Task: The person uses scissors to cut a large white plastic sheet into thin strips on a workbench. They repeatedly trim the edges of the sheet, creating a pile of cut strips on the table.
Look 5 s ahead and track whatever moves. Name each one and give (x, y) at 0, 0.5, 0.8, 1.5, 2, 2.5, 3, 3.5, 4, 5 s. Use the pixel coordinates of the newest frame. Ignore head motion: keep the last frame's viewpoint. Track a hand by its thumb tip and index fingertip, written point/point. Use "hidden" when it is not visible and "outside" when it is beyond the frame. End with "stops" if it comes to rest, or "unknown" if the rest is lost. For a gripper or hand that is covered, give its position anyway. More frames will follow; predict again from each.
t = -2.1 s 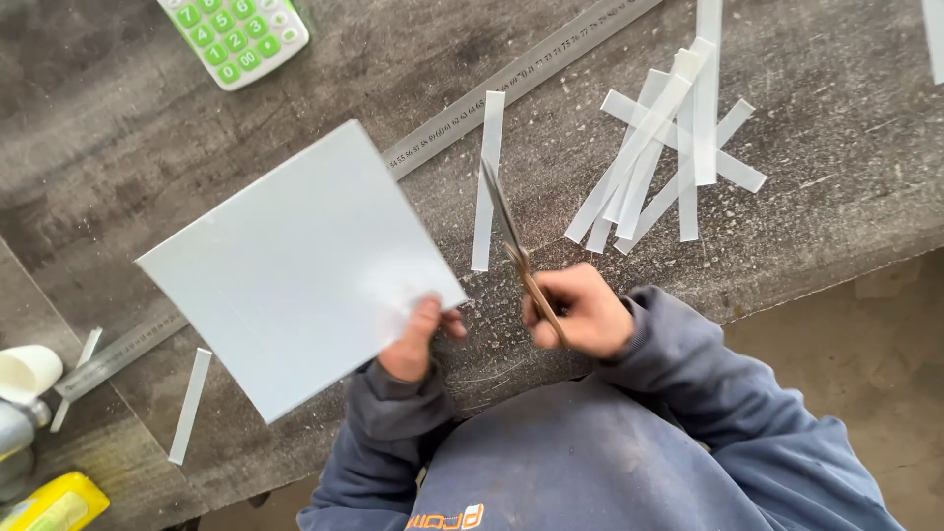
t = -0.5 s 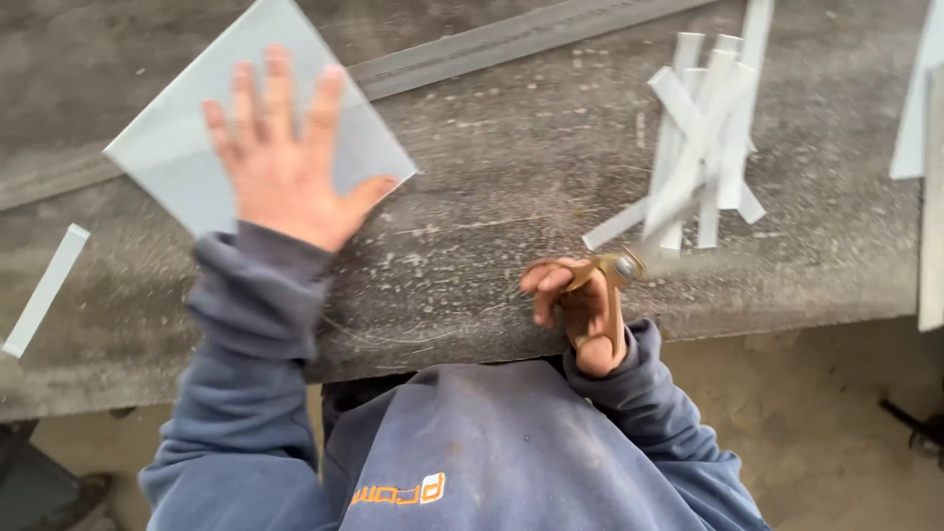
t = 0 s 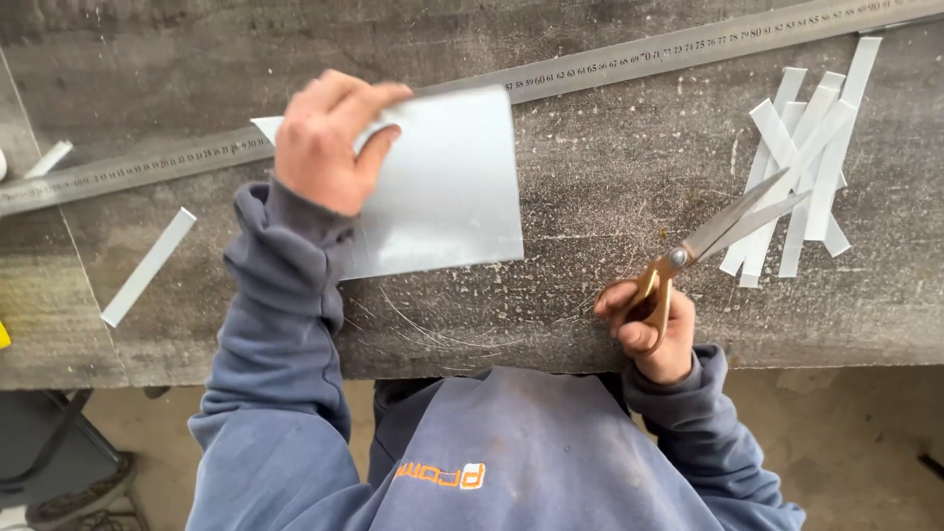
large white plastic sheet: (413, 184) (534, 215) (549, 164) (461, 71) (199, 46) (250, 67) (253, 75) (258, 76) (254, 73) (237, 63)
bronze-handled scissors: (677, 258) (696, 110) (791, 76) (787, 99) (555, 182) (556, 165) (555, 162) (554, 160) (559, 165) (557, 172)
left hand: (396, 131)/(399, 91) (520, 137)/(556, 108) (588, 389)/(611, 364) (561, 222)/(570, 174) (513, 149)/(541, 137) (518, 144)/(540, 140) (518, 144)/(541, 132) (521, 140)/(541, 138) (524, 146)/(543, 135) (515, 146)/(533, 130)
right hand: (633, 342)/(616, 301) (617, 210)/(618, 178) (673, 174)/(668, 144) (707, 192)/(690, 148) (536, 281)/(541, 222) (532, 278)/(544, 230) (536, 278)/(543, 224) (536, 276)/(545, 229) (541, 281)/(546, 230) (538, 281)/(548, 240)

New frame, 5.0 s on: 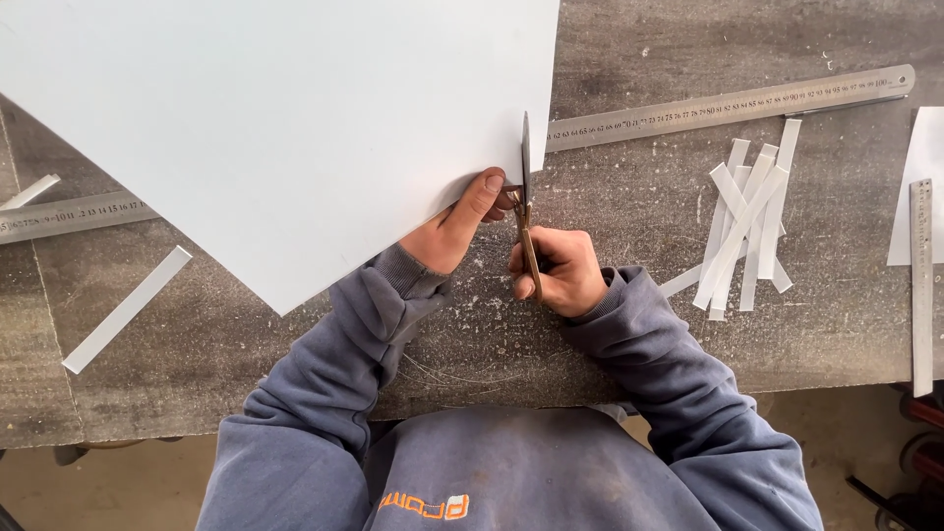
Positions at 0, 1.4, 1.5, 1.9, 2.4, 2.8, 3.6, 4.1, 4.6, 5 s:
large white plastic sheet: (295, 103) (347, 112) (350, 114) (383, 127) (377, 125) (376, 122) (422, 169) (420, 176) (428, 194) (456, 200)
bronze-handled scissors: (524, 207) (531, 211) (530, 212) (543, 203) (539, 202) (535, 202) (559, 194) (564, 194) (569, 199) (610, 183)
thin white plastic strip: hidden hidden hidden hidden hidden hidden hidden hidden (573, 151) (607, 148)
left hand: (493, 183)/(503, 174) (504, 211)/(509, 215) (506, 211)/(510, 215) (517, 225)/(520, 227) (513, 224)/(515, 224) (508, 224)/(510, 224) (526, 259)/(530, 270) (529, 269)/(532, 276) (532, 275)/(532, 278) (545, 286)/(545, 265)
right hand: (516, 296)/(518, 267) (516, 289)/(524, 268) (515, 288)/(525, 268) (533, 282)/(519, 260) (527, 278)/(528, 265) (524, 281)/(528, 268) (555, 259)/(521, 233) (554, 262)/(529, 242) (552, 249)/(531, 237) (561, 248)/(553, 224)

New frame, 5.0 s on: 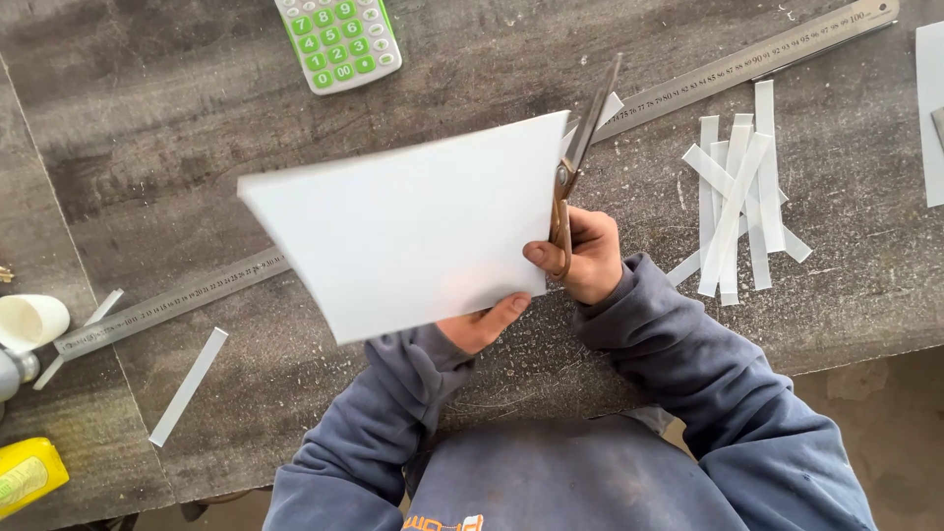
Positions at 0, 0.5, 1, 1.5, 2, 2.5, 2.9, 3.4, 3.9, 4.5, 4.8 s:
large white plastic sheet: (420, 229) (276, 210) (300, 201) (288, 229) (295, 235) (293, 230) (283, 239) (319, 221) (334, 211) (342, 211) (369, 213)
bronze-handled scissors: (566, 174) (483, 241) (479, 255) (478, 256) (485, 252) (483, 252) (485, 253) (490, 244) (498, 234) (492, 229) (502, 222)
left hand: (523, 291)/(525, 269) (413, 251)/(431, 242) (431, 248)/(441, 232) (439, 246)/(450, 229) (441, 249)/(450, 230) (440, 250)/(454, 232) (432, 249)/(451, 238) (462, 253)/(476, 247) (464, 247)/(482, 242) (476, 266)/(485, 251) (487, 273)/(501, 260)
right hand: (531, 251)/(524, 227) (503, 321)/(499, 284) (494, 341)/(499, 294) (485, 337)/(494, 292) (491, 339)/(504, 294) (490, 338)/(505, 297) (490, 335)/(505, 301) (493, 326)/(505, 294) (491, 316)/(511, 288) (492, 316)/(497, 283) (499, 308)/(484, 267)

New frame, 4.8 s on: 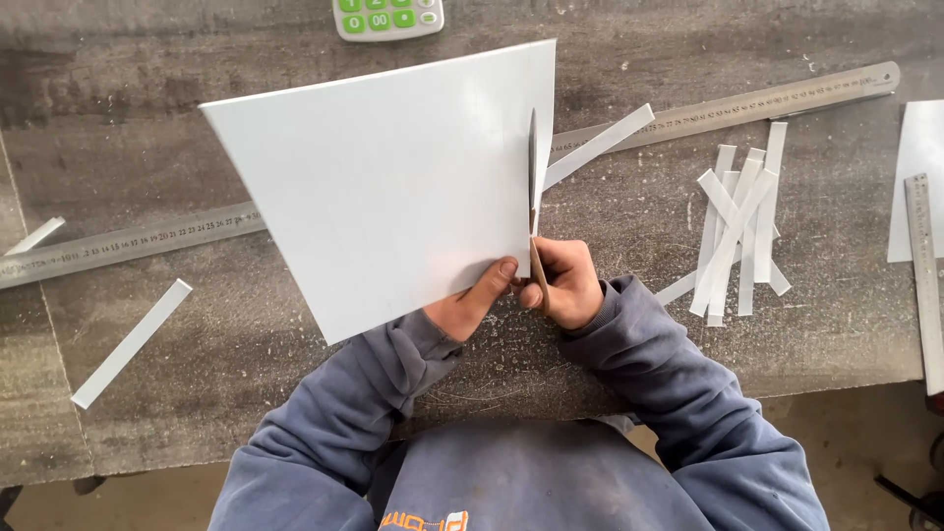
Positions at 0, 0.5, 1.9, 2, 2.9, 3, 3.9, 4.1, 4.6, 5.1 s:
large white plastic sheet: (395, 184) (406, 189) (425, 213) (421, 214) (462, 198) (449, 209) (331, 189) (328, 189) (341, 188) (345, 188)
bronze-handled scissors: (533, 218) (540, 210) (554, 203) (553, 205) (600, 194) (594, 188) (497, 264) stops
thin white plastic strip: hidden hidden (576, 137) (502, 80) (502, 119) stops
left hand: (509, 267)/(517, 257) (517, 271)/(523, 265) (527, 291)/(530, 290) (524, 290)/(527, 290) (520, 288)/(524, 269) (517, 283)/(518, 264) (467, 242)/(474, 236) (466, 244)/(472, 233) (473, 247)/(475, 231) (472, 245)/(479, 228)
right hand: (521, 303)/(499, 261) (527, 289)/(507, 253) (538, 275)/(521, 246) (536, 275)/(522, 251) (543, 261)/(540, 241) (542, 260)/(540, 240) (511, 343)/(502, 309) (509, 340)/(503, 306) (503, 343)/(504, 307) (511, 345)/(504, 306)

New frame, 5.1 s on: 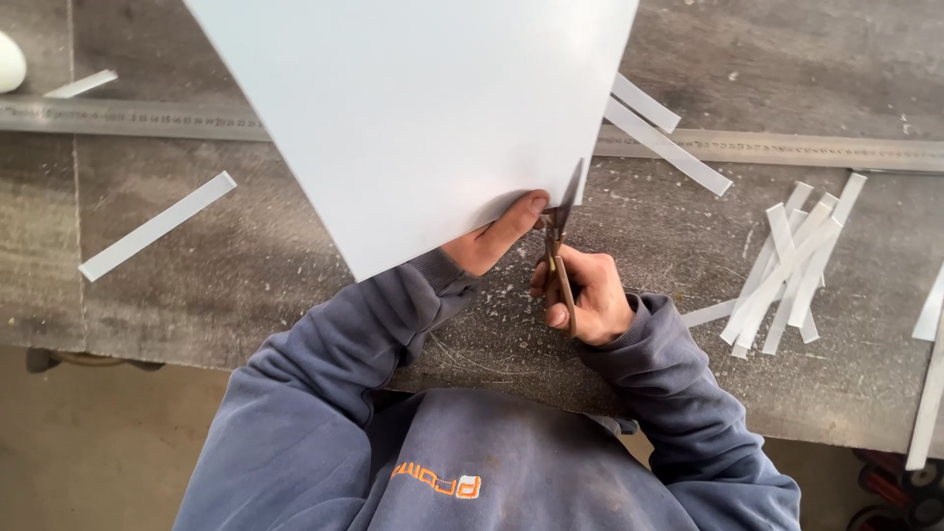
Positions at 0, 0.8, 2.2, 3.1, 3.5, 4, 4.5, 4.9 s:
large white plastic sheet: (420, 111) (405, 125) (372, 103) (444, 121) (474, 127) (487, 150) (485, 160) (504, 182)
bronze-handled scissors: (556, 233) (555, 237) (548, 230) (571, 218) (592, 208) (601, 204) (604, 202) (619, 203)
left hand: (537, 208)/(541, 194) (531, 210)/(535, 193) (521, 199)/(532, 192) (547, 232)/(546, 240) (557, 241)/(555, 249) (564, 256)/(563, 261) (567, 272)/(564, 277) (578, 286)/(567, 291)
right hand: (552, 319)/(539, 281) (540, 322)/(545, 292) (533, 315)/(546, 296) (554, 295)/(551, 280) (576, 287)/(545, 253) (579, 280)/(550, 248) (584, 279)/(556, 245) (591, 272)/(567, 230)

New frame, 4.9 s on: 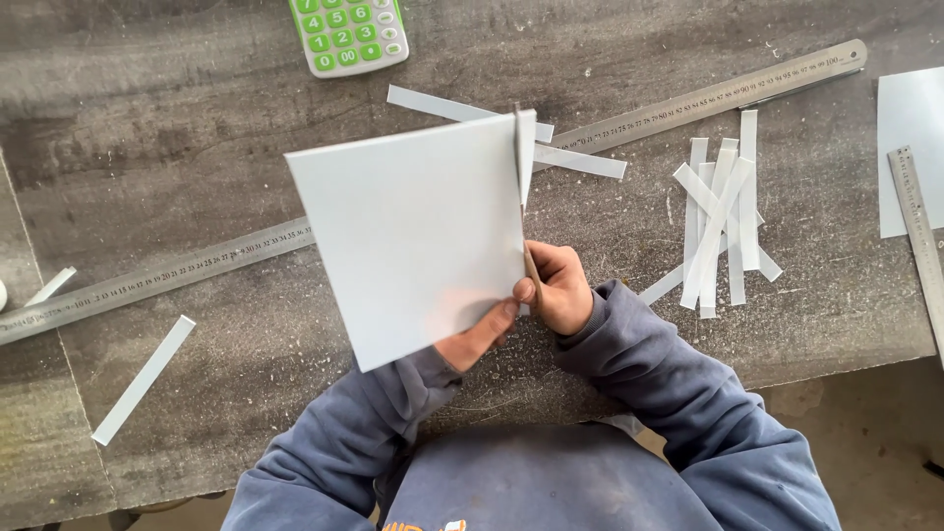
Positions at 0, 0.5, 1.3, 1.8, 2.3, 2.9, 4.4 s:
large white plastic sheet: (417, 236) (420, 244) (262, 224) (332, 233) (340, 229) (327, 243) (287, 247)
bronze-handled scissors: (524, 215) (529, 210) (496, 265) (488, 276) (484, 282) stops
thin white plastic strip: (527, 155) (534, 149) (525, 174) stops
left hand: (517, 303)/(517, 308) (517, 308)/(519, 307) (420, 259)/(440, 255) (445, 264)/(458, 251) (429, 256)/(453, 252) (435, 264)/(438, 246) (438, 265)/(451, 252)
right hand: (517, 288)/(494, 254) (520, 281)/(500, 255) (513, 339)/(509, 306) (502, 358)/(505, 318) (512, 356)/(507, 329) (503, 360)/(502, 325) (498, 366)/(503, 330)

